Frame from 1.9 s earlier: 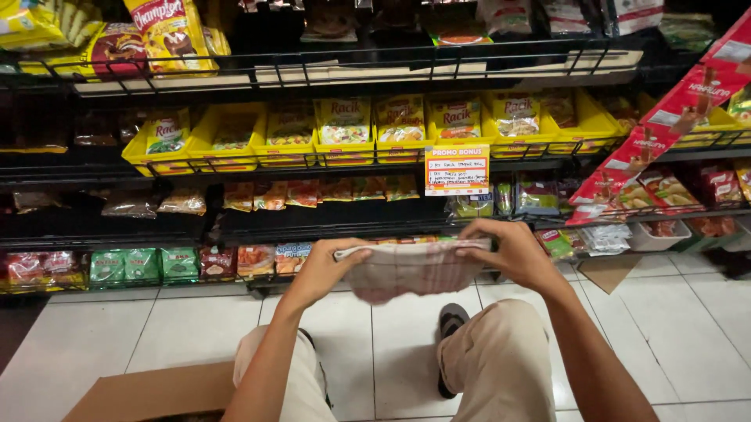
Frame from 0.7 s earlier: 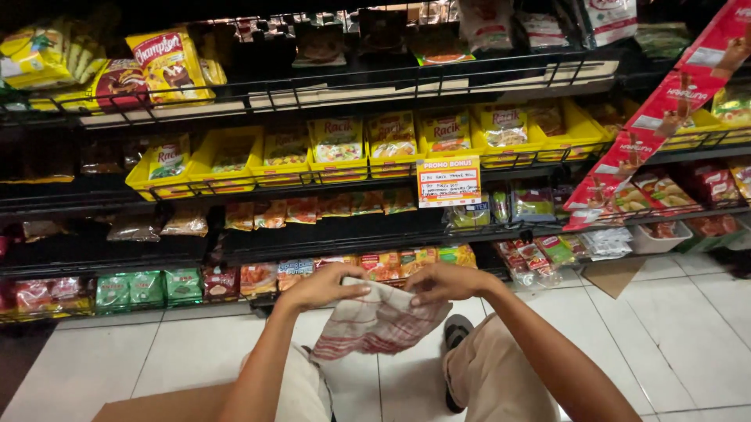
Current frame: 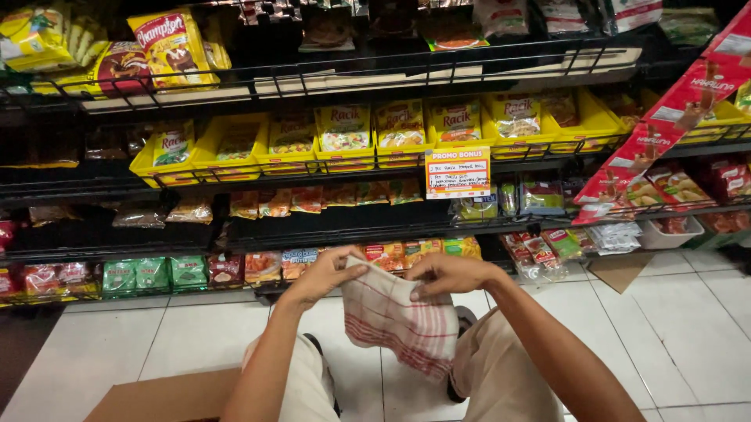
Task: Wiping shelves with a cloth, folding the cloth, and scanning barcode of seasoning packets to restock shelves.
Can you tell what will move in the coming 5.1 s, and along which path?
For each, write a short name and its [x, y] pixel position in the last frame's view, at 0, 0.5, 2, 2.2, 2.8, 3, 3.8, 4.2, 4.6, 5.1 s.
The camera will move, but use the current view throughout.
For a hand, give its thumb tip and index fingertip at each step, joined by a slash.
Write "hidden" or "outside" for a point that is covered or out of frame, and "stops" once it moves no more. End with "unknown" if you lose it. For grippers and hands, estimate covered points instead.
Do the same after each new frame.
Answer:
white cloth with red stripes: [401, 319] [396, 321] [387, 290] [400, 301] [400, 243] [371, 286] [365, 303] [363, 317] [200, 400] outside
left hand: [368, 273]/[371, 268] [378, 248]/[384, 253] [390, 288]/[398, 253] [397, 301]/[399, 287] [365, 311]/[383, 311] [334, 268]/[390, 269] [356, 298]/[361, 287] [353, 318]/[353, 300] [206, 416]/[196, 400] outside
right hand: [413, 302]/[406, 299] [402, 312]/[390, 301] [406, 263]/[408, 239] [406, 245]/[411, 229] [419, 228]/[416, 214] [402, 311]/[388, 305] [385, 309]/[382, 297] [379, 294]/[370, 276] [387, 301]/[374, 301] [389, 334]/[376, 332]

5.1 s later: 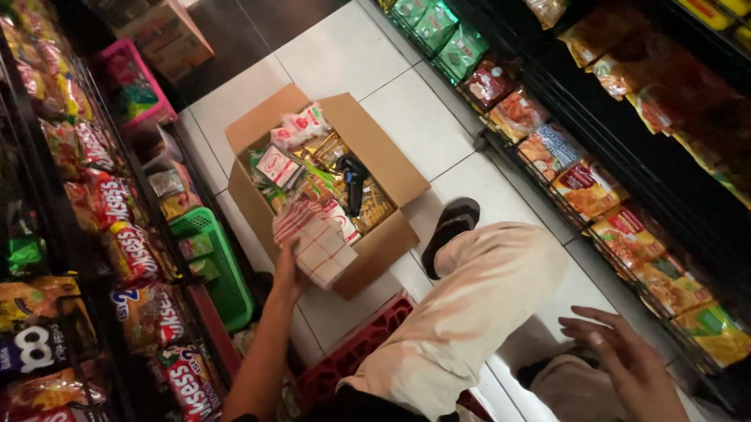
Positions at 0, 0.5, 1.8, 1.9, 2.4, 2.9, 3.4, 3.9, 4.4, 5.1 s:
white cloth with red stripes: [315, 240] [282, 223] [247, 272] [246, 273] [247, 269] [238, 275] stops
black barcode scanner: [353, 182] [353, 182] [353, 182] [353, 182] [353, 182] [353, 182] [353, 182] [354, 188] [568, 249] [610, 324]
left hand: [297, 237]/[310, 231] [260, 216]/[268, 208] [237, 288]/[244, 289] [237, 289]/[244, 289] [259, 278]/[227, 280] [312, 238]/[288, 227] [358, 213]/[339, 197] [359, 208]/[347, 208] [528, 307]/[527, 270] [340, 219]/[332, 212]
right hand: [594, 333]/[576, 312] [573, 334]/[559, 311] [558, 337]/[556, 314] [554, 340]/[551, 315] [559, 339]/[555, 311] [557, 334]/[555, 308] [544, 325]/[546, 302] [547, 321]/[540, 292] [600, 312]/[584, 262] [618, 310]/[604, 310]

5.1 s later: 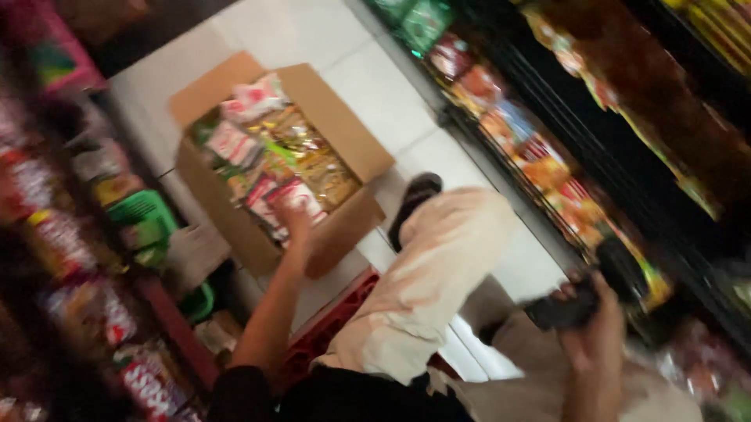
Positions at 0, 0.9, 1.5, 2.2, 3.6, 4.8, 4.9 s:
black barcode scanner: [593, 291] [573, 282] [595, 286] [707, 275] [704, 318] [633, 294] [637, 295]
white and red Sasa seasoning packet: [298, 203] [299, 206] [331, 165] [723, 277] outside [731, 182] [731, 182]
left hand: [315, 188]/[305, 181] [287, 201]/[276, 199] [306, 165]/[289, 159] [639, 241]/[659, 271] [645, 275]/[654, 258] [632, 203]/[633, 180] [632, 203]/[633, 182]
right hand: [600, 276]/[586, 276] [569, 272]/[561, 268] [598, 278]/[586, 272] [681, 279]/[685, 262] [666, 301]/[683, 293] [610, 302]/[610, 304] [612, 304]/[612, 303]

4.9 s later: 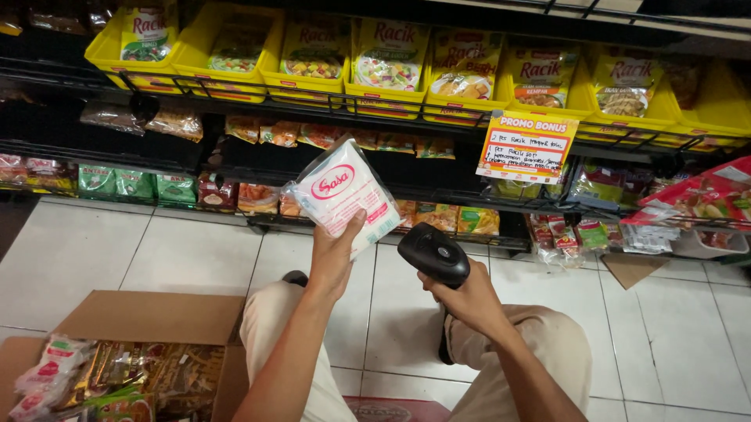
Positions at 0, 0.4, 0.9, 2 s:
black barcode scanner: [434, 256] [470, 229] [494, 231] [531, 223]
white and red Sasa seasoning packet: [345, 197] [377, 217] [413, 290] [425, 241]
left hand: [363, 213]/[359, 194] [355, 213]/[372, 204] [418, 283]/[437, 300] [433, 264]/[428, 231]
right hand: [423, 280]/[426, 276] [448, 245]/[448, 230] [467, 247]/[466, 227] [517, 242]/[547, 213]

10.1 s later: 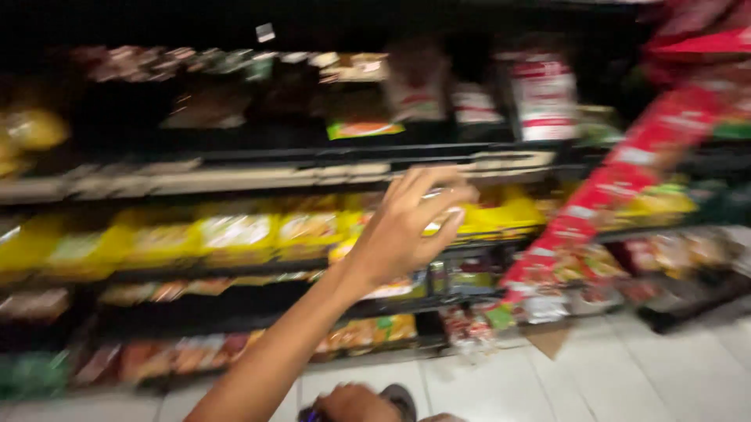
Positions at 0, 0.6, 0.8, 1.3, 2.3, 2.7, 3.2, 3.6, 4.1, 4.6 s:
black barcode scanner: [315, 414] outside outside outside outside outside [368, 365] [376, 374] [402, 353] [375, 382]
white and red Sasa seasoning packet: hidden outside outside outside outside outside outside outside outside [271, 405]
left hand: [455, 219]/[462, 198] outside outside outside outside outside [312, 408]/[319, 416] outside outside [298, 416]/[312, 395]
right hand: outside/[321, 414] outside/[347, 421] outside/[363, 405] outside outside outside/[313, 420] [342, 389]/[345, 366] [349, 398]/[355, 382] [376, 375]/[381, 361] [350, 406]/[358, 392]

